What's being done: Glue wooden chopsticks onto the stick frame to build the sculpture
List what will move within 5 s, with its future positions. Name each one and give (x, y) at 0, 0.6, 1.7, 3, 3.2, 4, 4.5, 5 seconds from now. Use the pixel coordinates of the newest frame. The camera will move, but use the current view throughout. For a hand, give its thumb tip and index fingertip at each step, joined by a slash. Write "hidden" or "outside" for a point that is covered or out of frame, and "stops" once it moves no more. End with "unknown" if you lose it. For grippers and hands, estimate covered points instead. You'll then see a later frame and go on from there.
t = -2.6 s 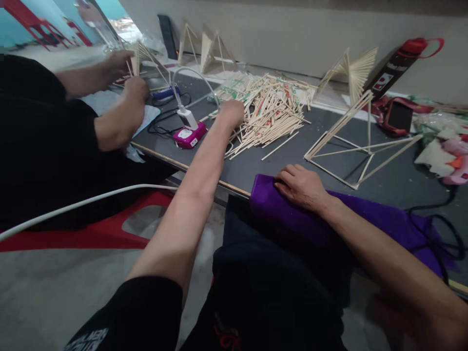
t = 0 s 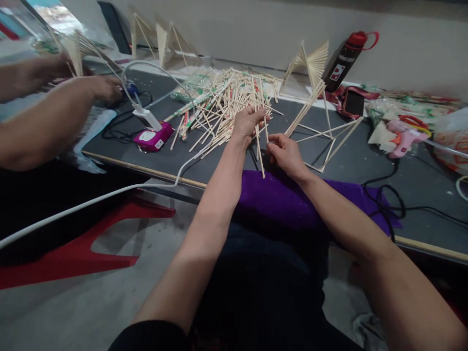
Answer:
wooden chopstick: (265, 117) (273, 117) (267, 126) (269, 125) (271, 123) (285, 128) (285, 132) (287, 134)
wooden chopstick: (260, 144) (264, 146) (264, 154) stops
left hand: (266, 111)/(265, 116) (270, 118)/(270, 117) (246, 92)/(250, 95) (263, 105)/(264, 114) (275, 110)/(272, 120) (290, 125)/(281, 132) (291, 124)/(282, 134) (291, 121)/(286, 132)
right hand: (268, 146)/(266, 143) (265, 150)/(265, 154) (271, 154)/(270, 159) (269, 153)/(269, 157) (270, 153)/(267, 155) (282, 135)/(282, 143) (287, 136)/(286, 147) (287, 136)/(285, 144)

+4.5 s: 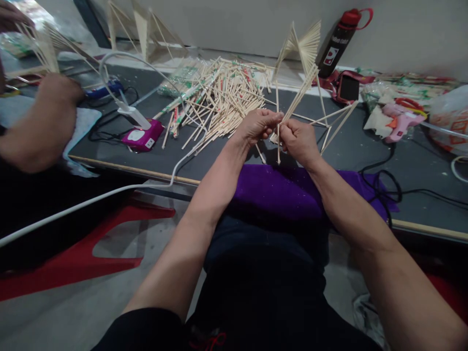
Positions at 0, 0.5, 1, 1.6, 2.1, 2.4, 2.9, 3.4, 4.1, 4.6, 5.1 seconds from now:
wooden chopstick: (278, 122) (280, 124) (277, 110) (274, 113) (275, 118) (276, 119) (276, 120) (275, 120) (273, 115) (276, 124) (278, 120)
left hand: (284, 113)/(275, 124) (283, 110)/(279, 121) (276, 102)/(279, 111) (279, 105)/(275, 115) (280, 112)/(276, 120) (283, 110)/(277, 120) (280, 110)/(279, 120) (280, 105)/(278, 117) (278, 106)/(277, 115) (282, 114)/(280, 123) (282, 111)/(281, 120)
right hand: (281, 126)/(280, 138) (281, 126)/(279, 134) (280, 125)/(283, 130) (269, 129)/(274, 134) (269, 127)/(271, 135) (271, 130)/(273, 137) (273, 127)/(275, 137) (270, 127)/(276, 138) (273, 132)/(273, 131) (276, 133)/(280, 142) (280, 127)/(278, 136)

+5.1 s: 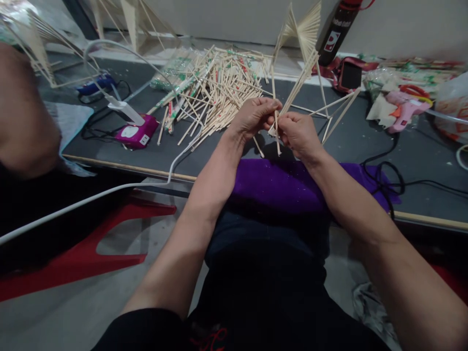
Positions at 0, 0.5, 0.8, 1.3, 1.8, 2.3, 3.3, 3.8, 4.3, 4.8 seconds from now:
wooden chopstick: (276, 111) (273, 114) (273, 114) (272, 121) (264, 105) (265, 105) (271, 98) (269, 101) (271, 90) (268, 99)
left hand: (279, 102)/(279, 111) (280, 105)/(276, 113) (278, 103)/(276, 112) (281, 108)/(276, 117) (268, 86)/(272, 95) (265, 93)/(273, 98) (278, 102)/(280, 109) (277, 105)/(275, 113) (273, 97)/(283, 100) (274, 99)/(278, 105)
right hand: (277, 119)/(276, 129) (275, 118)/(277, 128) (274, 116)/(275, 128) (287, 105)/(291, 115) (276, 132)/(273, 131) (265, 129)/(267, 135) (269, 127)/(269, 131) (271, 131)/(270, 135) (272, 130)/(266, 129) (273, 124)/(276, 127)

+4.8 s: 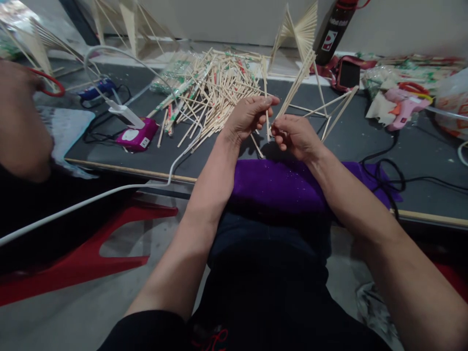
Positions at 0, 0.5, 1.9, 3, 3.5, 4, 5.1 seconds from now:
wooden chopstick: (266, 99) (268, 103) (259, 102) (257, 94) (268, 85) (269, 85) (266, 69)
left hand: (272, 99)/(277, 105) (274, 106)/(276, 111) (260, 95)/(267, 99) (267, 92)/(268, 99) (277, 109)/(271, 114) (278, 108)/(271, 115) (274, 99)/(273, 109)
right hand: (271, 124)/(275, 127) (265, 124)/(271, 134) (274, 133)/(269, 128) (267, 133)/(266, 136) (271, 131)/(271, 138) (272, 131)/(271, 136) (266, 132)/(267, 133)

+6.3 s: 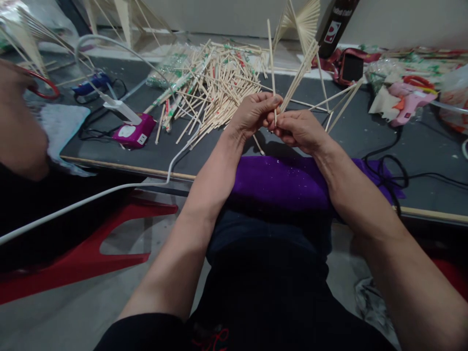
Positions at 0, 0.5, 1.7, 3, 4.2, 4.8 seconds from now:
wooden chopstick: (272, 74) (277, 75) (296, 65) (264, 62) (288, 64) (273, 61)
left hand: (282, 97)/(278, 109) (284, 98)/(279, 111) (287, 103)/(287, 106) (274, 88)/(278, 89) (286, 99)/(289, 104) (283, 91)/(285, 94)
right hand: (273, 124)/(273, 130) (274, 126)/(275, 131) (276, 130)/(274, 129) (274, 120)/(276, 121) stops

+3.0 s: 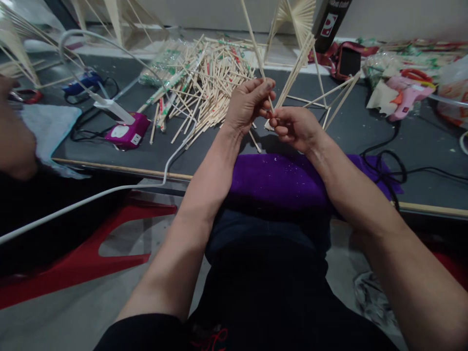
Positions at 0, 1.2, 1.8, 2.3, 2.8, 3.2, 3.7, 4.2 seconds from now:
wooden chopstick: (258, 57) (283, 59) (268, 56) (268, 82) (263, 58) (272, 57) (282, 42) (292, 67)
left hand: (270, 84)/(273, 85) (282, 95)/(285, 100) (278, 86)/(281, 90) (269, 93)/(279, 94) (272, 93)/(278, 89) (275, 102)/(278, 96) (277, 102)/(277, 100) (278, 116)/(271, 114)
right hand: (270, 117)/(272, 118) (268, 119)/(274, 121) (271, 115)/(275, 118) (274, 114)/(274, 118) (271, 113)/(273, 119) (270, 114)/(273, 121) (274, 115)/(277, 119) (285, 104)/(282, 102)

